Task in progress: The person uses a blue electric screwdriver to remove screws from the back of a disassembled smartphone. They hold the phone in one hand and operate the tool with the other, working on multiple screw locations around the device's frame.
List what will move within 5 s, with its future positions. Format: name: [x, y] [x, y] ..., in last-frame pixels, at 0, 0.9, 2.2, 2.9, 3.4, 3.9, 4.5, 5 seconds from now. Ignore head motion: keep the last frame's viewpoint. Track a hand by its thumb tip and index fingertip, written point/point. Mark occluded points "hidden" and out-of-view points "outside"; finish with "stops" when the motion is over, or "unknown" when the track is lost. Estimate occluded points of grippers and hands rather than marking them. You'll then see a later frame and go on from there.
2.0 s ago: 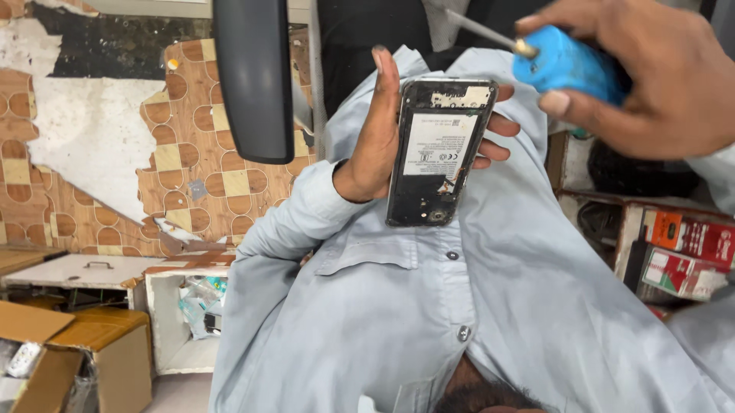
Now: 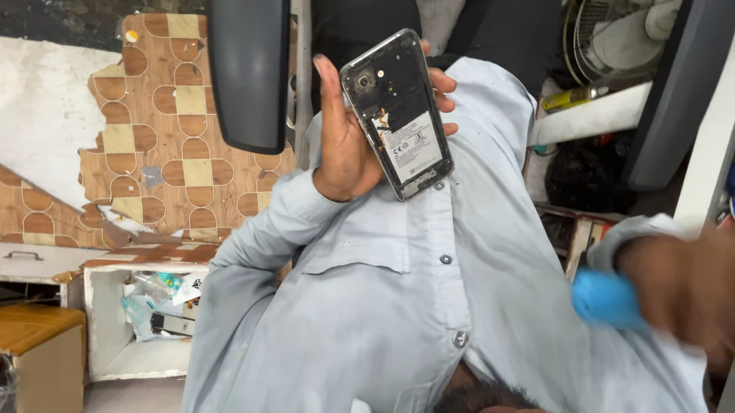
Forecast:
disassembled black smartphone: [397, 115] [322, 70] [330, 98] [327, 103] stops
blue electric screwdriver: hidden [430, 169] [421, 180] stops
left hand: [309, 66]/[422, 51] [185, 119]/[278, 2] [179, 153]/[282, 34] [178, 161]/[270, 41] [173, 156]/[265, 37] [172, 156]/[269, 38] [174, 159]/[271, 30] [175, 155]/[271, 26]

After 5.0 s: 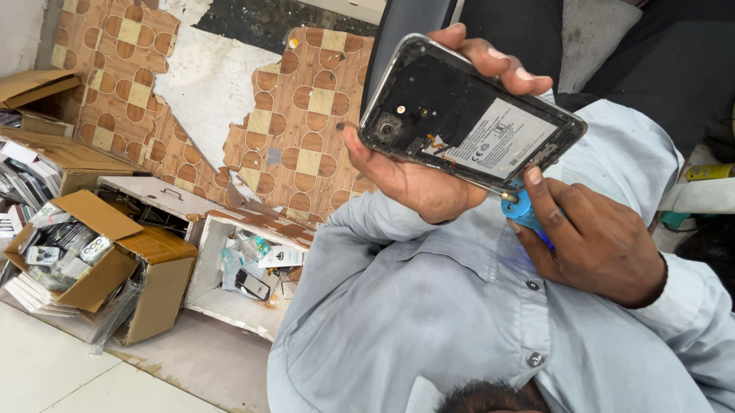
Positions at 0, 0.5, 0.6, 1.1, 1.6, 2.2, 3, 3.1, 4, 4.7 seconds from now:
disassembled black smartphone: [471, 114] [469, 117] [469, 115] [469, 115] [468, 118] [471, 117] [481, 118] [486, 117] [480, 120] [482, 122]
left hand: [337, 134]/[451, 45] [336, 142]/[441, 52] [336, 142]/[442, 50] [338, 143]/[439, 53] [339, 147]/[438, 60] [342, 149]/[437, 59] [356, 153]/[451, 63] [360, 151]/[455, 66] [355, 160]/[440, 72] [355, 159]/[441, 71]

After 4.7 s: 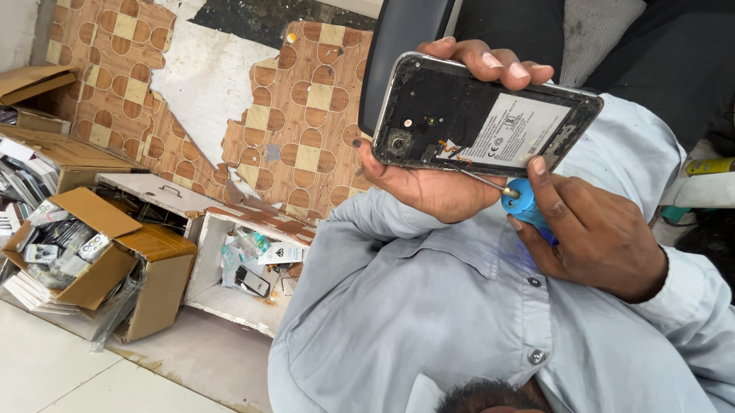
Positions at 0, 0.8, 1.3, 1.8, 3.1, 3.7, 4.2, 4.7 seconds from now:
disassembled black smartphone: [486, 115] [487, 118] [487, 119] [488, 121] [544, 154] [533, 159] [557, 151] [553, 159]
blue electric screwdriver: [526, 205] [527, 207] [526, 208] [526, 209] [596, 185] [575, 180] [599, 183] [597, 189]
left hand: [356, 154]/[445, 62] [358, 154]/[446, 66] [358, 153]/[445, 70] [358, 153]/[445, 70] [491, 65]/[593, 82] [508, 117]/[533, 117] [244, 26]/outside [400, 47]/[388, 24]
right hand: [520, 219]/[532, 159] [521, 222]/[533, 160] [520, 223]/[532, 162] [518, 223]/[532, 163] [580, 204]/[582, 135] [554, 199]/[544, 140] [566, 214]/[562, 136] [574, 222]/[566, 143]

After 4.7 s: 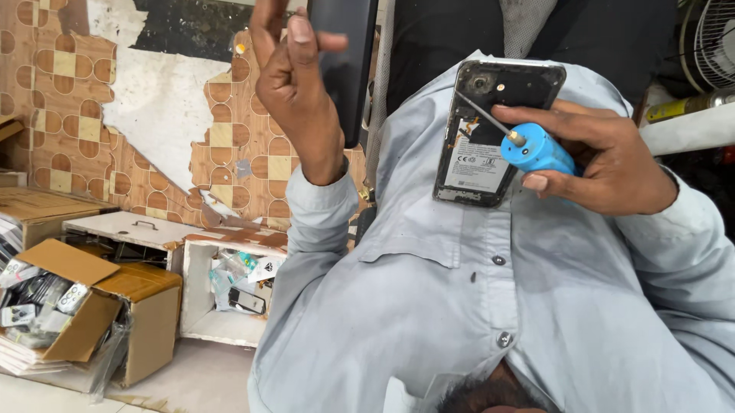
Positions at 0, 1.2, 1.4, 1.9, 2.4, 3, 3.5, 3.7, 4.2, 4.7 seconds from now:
disassembled black smartphone: [494, 132] [374, 74] [379, 77] [391, 81] [385, 87] [385, 78] [394, 88] [394, 89] [398, 89] [402, 91]
blue electric screwdriver: [540, 155] [484, 175] [483, 176] [483, 178] [486, 177] [489, 179] [494, 171] [492, 173] [489, 172] [486, 174]
left hand: [323, 43]/[308, 20] [270, 143]/[341, 42] [270, 142]/[345, 42] [272, 131]/[372, 39] [270, 144]/[332, 30] [271, 131]/[346, 32] [281, 144]/[334, 34] [281, 144]/[334, 32] [287, 147]/[335, 38] [290, 152]/[337, 40]
right hand: [524, 191]/[504, 114] [477, 194]/[475, 131] [477, 196]/[474, 134] [477, 198]/[477, 140] [479, 194]/[476, 136] [479, 196]/[478, 137] [484, 188]/[487, 128] [485, 189]/[486, 130] [483, 192]/[480, 133] [480, 194]/[478, 134]

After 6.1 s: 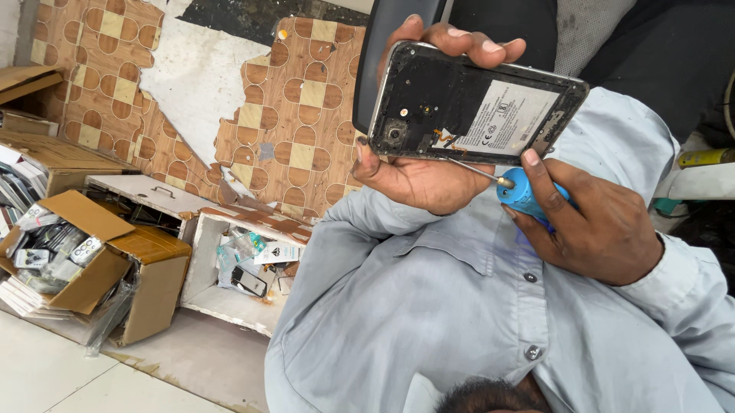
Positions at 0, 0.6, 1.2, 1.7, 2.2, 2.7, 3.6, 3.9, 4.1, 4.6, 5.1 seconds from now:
disassembled black smartphone: [477, 103] [478, 103] [475, 103] [475, 103] [474, 100] [476, 104] [485, 114] [473, 117] [470, 115] [472, 97] [462, 94]
left hand: [355, 150]/[417, 49] [354, 151]/[417, 50] [350, 152]/[414, 49] [349, 152]/[413, 48] [348, 146]/[416, 42] [350, 154]/[415, 47] [369, 168]/[435, 46] [376, 197]/[420, 69] [372, 188]/[420, 63] [347, 134]/[430, 25] [340, 145]/[412, 34]

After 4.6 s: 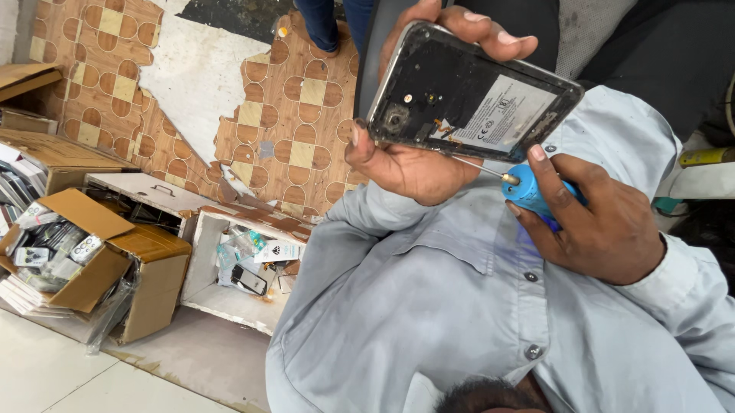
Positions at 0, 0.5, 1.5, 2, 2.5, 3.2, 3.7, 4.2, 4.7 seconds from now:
disassembled black smartphone: [472, 94] [461, 91] [485, 97] [494, 104] [493, 110] [478, 95] [477, 100] [485, 103] [487, 107]
left hand: [345, 132]/[429, 20] [339, 143]/[410, 30] [360, 141]/[439, 30] [369, 151]/[449, 38] [369, 158]/[445, 52] [351, 139]/[430, 33] [352, 148]/[433, 35] [357, 141]/[451, 40] [353, 146]/[447, 44]

